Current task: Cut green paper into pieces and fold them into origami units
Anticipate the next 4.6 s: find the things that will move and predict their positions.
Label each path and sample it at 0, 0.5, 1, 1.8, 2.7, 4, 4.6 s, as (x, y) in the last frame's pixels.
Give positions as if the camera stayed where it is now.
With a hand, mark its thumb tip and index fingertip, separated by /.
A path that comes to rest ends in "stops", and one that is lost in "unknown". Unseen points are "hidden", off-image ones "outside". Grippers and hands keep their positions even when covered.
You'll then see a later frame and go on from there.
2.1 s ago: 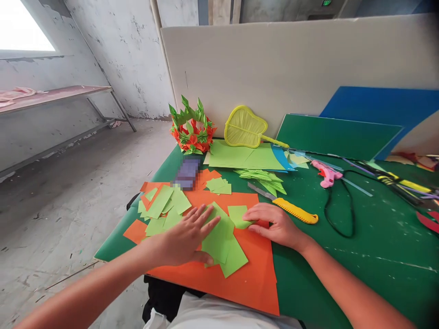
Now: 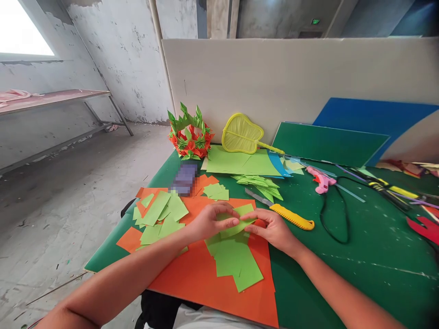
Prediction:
green paper rectangle: (237, 220) (240, 223) (243, 224) (244, 226) (239, 229) stops
left hand: (242, 222)/(240, 219) (242, 226)/(238, 228) (242, 225)/(238, 222) (238, 224)/(242, 225) (234, 226)/(240, 230) (238, 229)/(239, 238) (238, 229)/(241, 234)
right hand: (244, 228)/(241, 221) (249, 220)/(250, 218) (247, 223)/(246, 220) (247, 220)/(250, 223) (247, 215)/(254, 222) (246, 215)/(255, 221) (250, 229)/(247, 232)

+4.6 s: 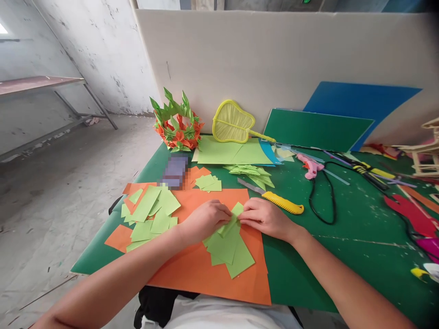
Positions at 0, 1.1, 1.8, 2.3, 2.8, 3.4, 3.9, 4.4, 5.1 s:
left hand: (229, 220)/(232, 225) (230, 230)/(233, 226) (219, 206)/(226, 207) (230, 222)/(229, 208) (223, 218)/(229, 219) (223, 222)/(229, 218) (222, 225)/(229, 218) stops
right hand: (241, 219)/(238, 222) (242, 225)/(239, 227) (234, 227)/(224, 220) (237, 224)/(231, 229) (233, 233)/(232, 235) (232, 227)/(235, 230) stops

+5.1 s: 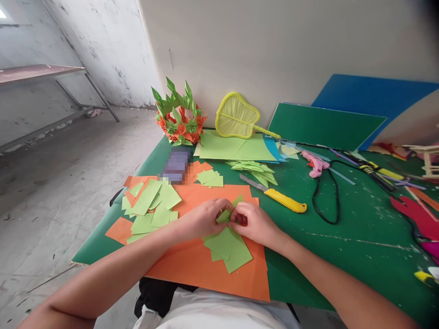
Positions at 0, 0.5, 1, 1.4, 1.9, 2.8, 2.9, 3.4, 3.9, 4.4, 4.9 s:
green paper rectangle: (230, 210) (230, 211) (230, 213) (230, 213) (230, 213) (231, 213) (231, 212) (231, 213) (242, 220) (245, 226) (245, 228)
left hand: (223, 224)/(230, 214) (222, 224)/(228, 214) (220, 224)/(225, 217) (214, 226)/(225, 215) (225, 232)/(213, 234) (220, 229)/(214, 235) (220, 229)/(213, 235) (222, 227)/(213, 232) (224, 220)/(220, 221) (216, 221)/(229, 228) (218, 223)/(235, 217)
right hand: (233, 223)/(237, 224) (236, 229)/(230, 228) (235, 229)/(226, 227) (235, 228)/(227, 229) (235, 227)/(229, 228) (236, 232)/(229, 230) (236, 234)/(228, 231) (245, 219)/(241, 222) (245, 210)/(234, 208) (247, 214)/(236, 200) (245, 217)/(233, 200)

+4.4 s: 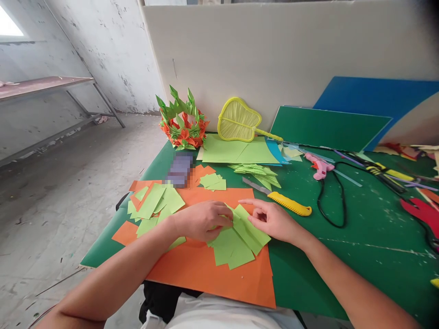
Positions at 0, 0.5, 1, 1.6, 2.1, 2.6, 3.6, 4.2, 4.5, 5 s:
left hand: (219, 225)/(233, 231) (222, 226)/(238, 220) (221, 226)/(235, 229) (220, 226)/(236, 228) (221, 225)/(236, 227) (221, 226)/(236, 227) (225, 226)/(237, 223) (226, 225)/(236, 218) (228, 225)/(235, 221) (234, 221)/(232, 223)
right hand: (250, 218)/(239, 203) (248, 221)/(236, 203) (243, 214)/(238, 203) (243, 214)/(240, 219) (245, 217)/(239, 222) (246, 217)/(239, 221) (251, 213)/(245, 221) (240, 219)/(242, 216) stops

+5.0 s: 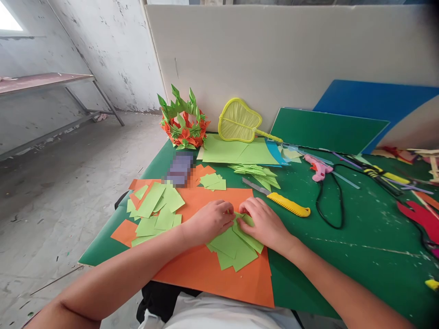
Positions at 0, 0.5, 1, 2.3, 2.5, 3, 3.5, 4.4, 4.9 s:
right hand: (243, 218)/(243, 216) (242, 215)/(242, 216) (243, 217)/(243, 221) (241, 221)/(241, 226) (242, 221)/(241, 226) (242, 222)/(242, 227) (245, 224)/(246, 230) (253, 219)/(255, 228) (248, 221)/(241, 222)

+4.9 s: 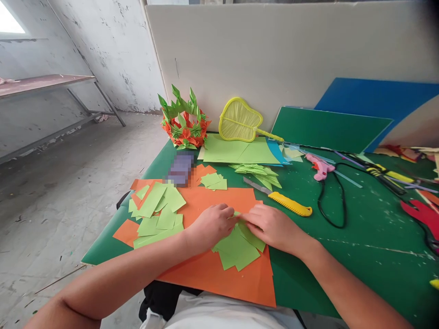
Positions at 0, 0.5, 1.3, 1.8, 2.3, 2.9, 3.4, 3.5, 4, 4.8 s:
green paper rectangle: (249, 231) (248, 231) (248, 226) (249, 224) (243, 225) (238, 237) stops
left hand: (233, 224)/(233, 225) (235, 223)/(231, 228) (234, 223)/(228, 227) (233, 221)/(231, 224) (235, 226)/(232, 222) (232, 219)/(232, 222) (232, 219)/(232, 221) (232, 219)/(232, 221) (230, 218)/(231, 222) (221, 218)/(232, 221)
right hand: (249, 221)/(242, 221) (242, 221)/(239, 221) (254, 222)/(247, 221) (257, 214)/(257, 221) (239, 228)/(236, 228) (241, 220)/(242, 224) stops

